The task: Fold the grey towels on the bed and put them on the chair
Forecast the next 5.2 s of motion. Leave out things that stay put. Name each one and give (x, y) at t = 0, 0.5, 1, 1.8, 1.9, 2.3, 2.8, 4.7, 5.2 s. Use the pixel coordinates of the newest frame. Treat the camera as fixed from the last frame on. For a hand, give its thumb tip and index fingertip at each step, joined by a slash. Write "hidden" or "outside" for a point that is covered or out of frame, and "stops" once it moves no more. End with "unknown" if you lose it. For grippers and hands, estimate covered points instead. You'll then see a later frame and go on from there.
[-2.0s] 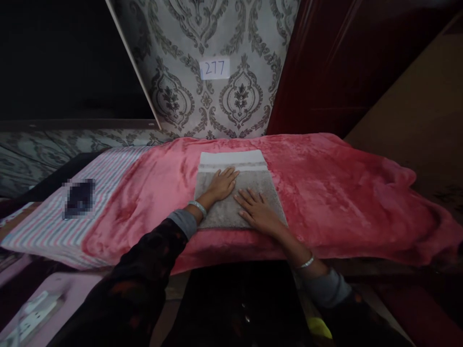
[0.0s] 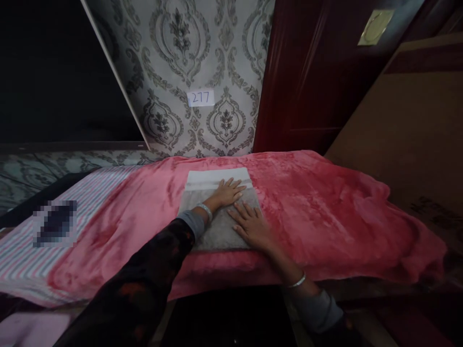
folded grey towel with pale band: (219, 207) (219, 207) (219, 207) (219, 207) (219, 207) (219, 211) (218, 211) (246, 220) (315, 239)
left hand: (241, 196)/(246, 189) (243, 196)/(246, 189) (205, 205)/(211, 195) (201, 204)/(206, 195) (200, 203)/(204, 194) (186, 212)/(187, 200) (176, 213)/(176, 203) unknown
right hand: (233, 229)/(227, 214) (237, 258)/(229, 238) (213, 245)/(209, 233) (184, 286)/(178, 261) (198, 279)/(192, 255) (272, 241)/(272, 233) (224, 233)/(226, 230) (297, 238)/(289, 229) outside/(403, 324)

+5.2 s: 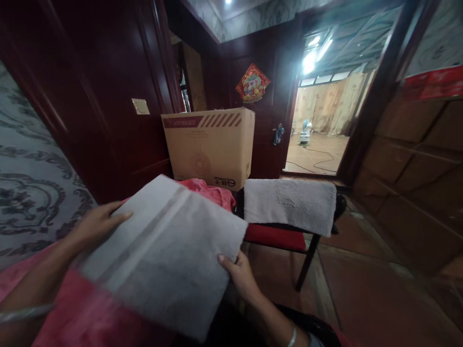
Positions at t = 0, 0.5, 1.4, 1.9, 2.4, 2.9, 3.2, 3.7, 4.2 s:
folded grey towel with pale band: (168, 253) (280, 184) (287, 205) (287, 204) (287, 204) (285, 204) stops
left hand: (131, 210)/(129, 213) (275, 124)/(273, 122) (290, 176)/(292, 174) (260, 189)/(248, 171) (258, 198)/(251, 196) (255, 176)/(250, 181) (252, 176)/(251, 178) (250, 175)/(246, 172) (287, 191)/(282, 174)
right hand: (220, 258)/(219, 249) (293, 227)/(302, 220) (299, 224)/(296, 220) (335, 226)/(336, 222) (329, 213)/(328, 212) (327, 184)/(327, 194) (328, 189)/(328, 191) (324, 173)/(330, 161) (295, 178)/(294, 175)

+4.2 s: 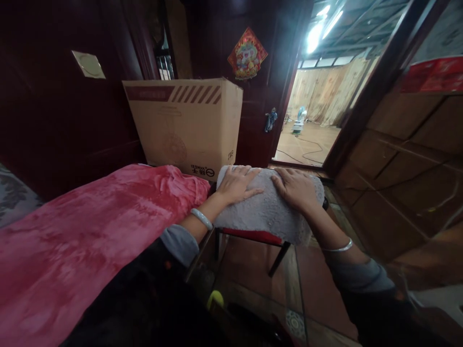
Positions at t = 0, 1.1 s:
left hand: (262, 192)/(260, 171) outside
right hand: (273, 177)/(274, 173) (176, 252)/(170, 241)

